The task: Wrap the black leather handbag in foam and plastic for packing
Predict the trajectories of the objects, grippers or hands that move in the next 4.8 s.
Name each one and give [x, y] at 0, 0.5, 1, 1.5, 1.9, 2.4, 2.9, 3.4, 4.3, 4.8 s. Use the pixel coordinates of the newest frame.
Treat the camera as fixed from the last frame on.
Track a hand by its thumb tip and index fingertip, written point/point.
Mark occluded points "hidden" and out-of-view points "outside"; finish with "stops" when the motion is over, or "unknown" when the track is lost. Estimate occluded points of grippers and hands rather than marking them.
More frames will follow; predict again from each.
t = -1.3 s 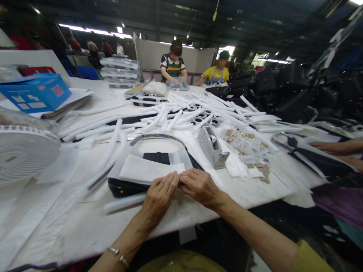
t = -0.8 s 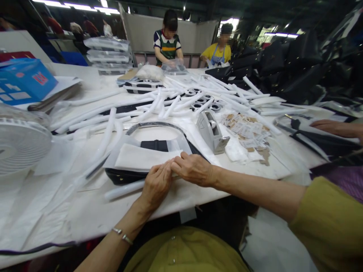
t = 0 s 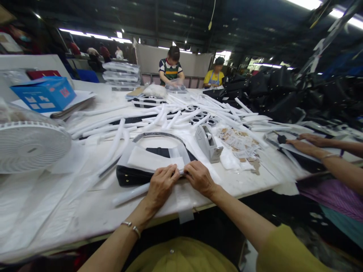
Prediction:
translucent wrapping strip: [181, 176] [182, 191] [180, 192] [176, 166] [176, 160] [176, 161] [177, 162] [177, 162] [176, 159] [176, 162]
right hand: [185, 172]/[184, 175] [190, 213]/[178, 207] [186, 207]/[179, 213] [172, 166]/[170, 169] [172, 160]/[173, 162] [171, 161]/[173, 162] [184, 162]/[183, 162] [182, 163]/[181, 156] [177, 167]/[172, 155] [173, 159]/[173, 162]

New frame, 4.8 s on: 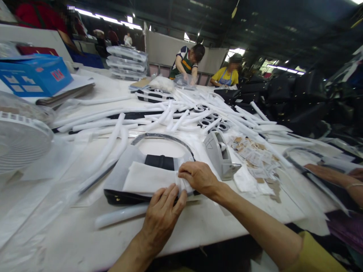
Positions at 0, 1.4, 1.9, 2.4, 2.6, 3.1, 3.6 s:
piece of clear tape: hidden hidden [230, 153] [236, 173] [232, 174] [180, 177] [182, 165]
right hand: [179, 174]/[178, 177] [236, 153]/[236, 160] [231, 151]/[233, 154] [238, 181]/[242, 185] [233, 178]/[235, 181] [182, 182]/[185, 177] [173, 159]/[175, 148]

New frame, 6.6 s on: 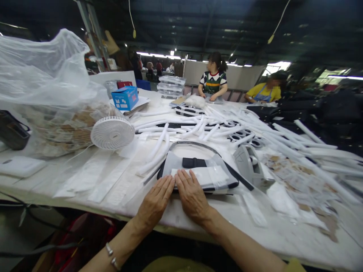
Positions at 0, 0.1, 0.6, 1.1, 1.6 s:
black leather handbag: [195, 175] [196, 174] [197, 173] [198, 174] [204, 172]
left hand: [166, 193]/[177, 180] [166, 192]/[177, 179] [169, 180]/[176, 176] [169, 180]/[180, 173] [173, 173]/[180, 170]
right hand: [182, 188]/[175, 175] [181, 190]/[175, 175] [178, 193]/[181, 171] [182, 183]/[180, 172] [187, 178]/[182, 164]

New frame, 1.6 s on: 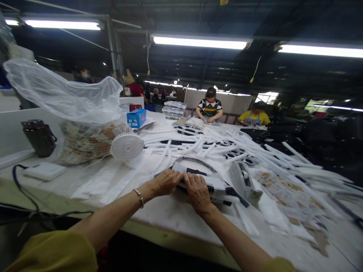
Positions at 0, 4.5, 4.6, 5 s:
left hand: [174, 182]/[181, 179] [182, 182]/[186, 180] stops

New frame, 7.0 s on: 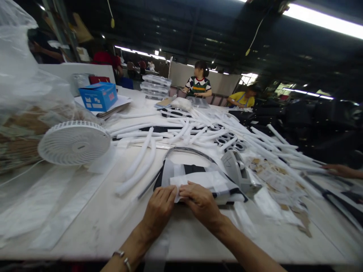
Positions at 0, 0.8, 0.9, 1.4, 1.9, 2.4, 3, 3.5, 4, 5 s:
translucent wrapping strip: [177, 192] [172, 215] [164, 232] [179, 236] [180, 203] [179, 202] [179, 204] [180, 208] [177, 232] [182, 194]
left hand: [173, 196]/[179, 189] [173, 195]/[181, 189] [173, 195]/[181, 189] [175, 200]/[183, 194] [175, 200]/[181, 192] [175, 202]/[178, 202] [175, 204]/[177, 207] [176, 204]/[181, 202] [176, 207]/[180, 208] [176, 211]/[182, 206]
right hand: [182, 199]/[179, 199] [159, 254]/[155, 251] [172, 250]/[165, 254] outside [182, 201]/[184, 204] [181, 201]/[186, 202] [183, 203]/[184, 201] [184, 202]/[182, 207] [189, 267]/[178, 253] [187, 186]/[187, 192]

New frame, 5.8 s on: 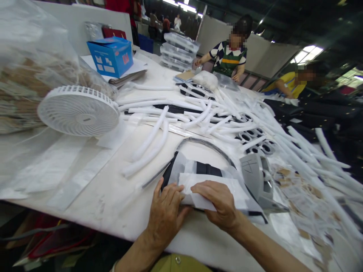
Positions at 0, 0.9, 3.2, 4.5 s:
translucent wrapping strip: [188, 192] [186, 183] [186, 173] [186, 173]
piece of clear tape: hidden hidden [281, 222] [188, 162]
left hand: [187, 201]/[187, 197] [182, 189]/[186, 188] [190, 203]/[198, 193] [185, 198]/[194, 191]
right hand: [201, 202]/[192, 197] [188, 174]/[193, 176] [280, 223]/[281, 229] [190, 157]/[191, 147]

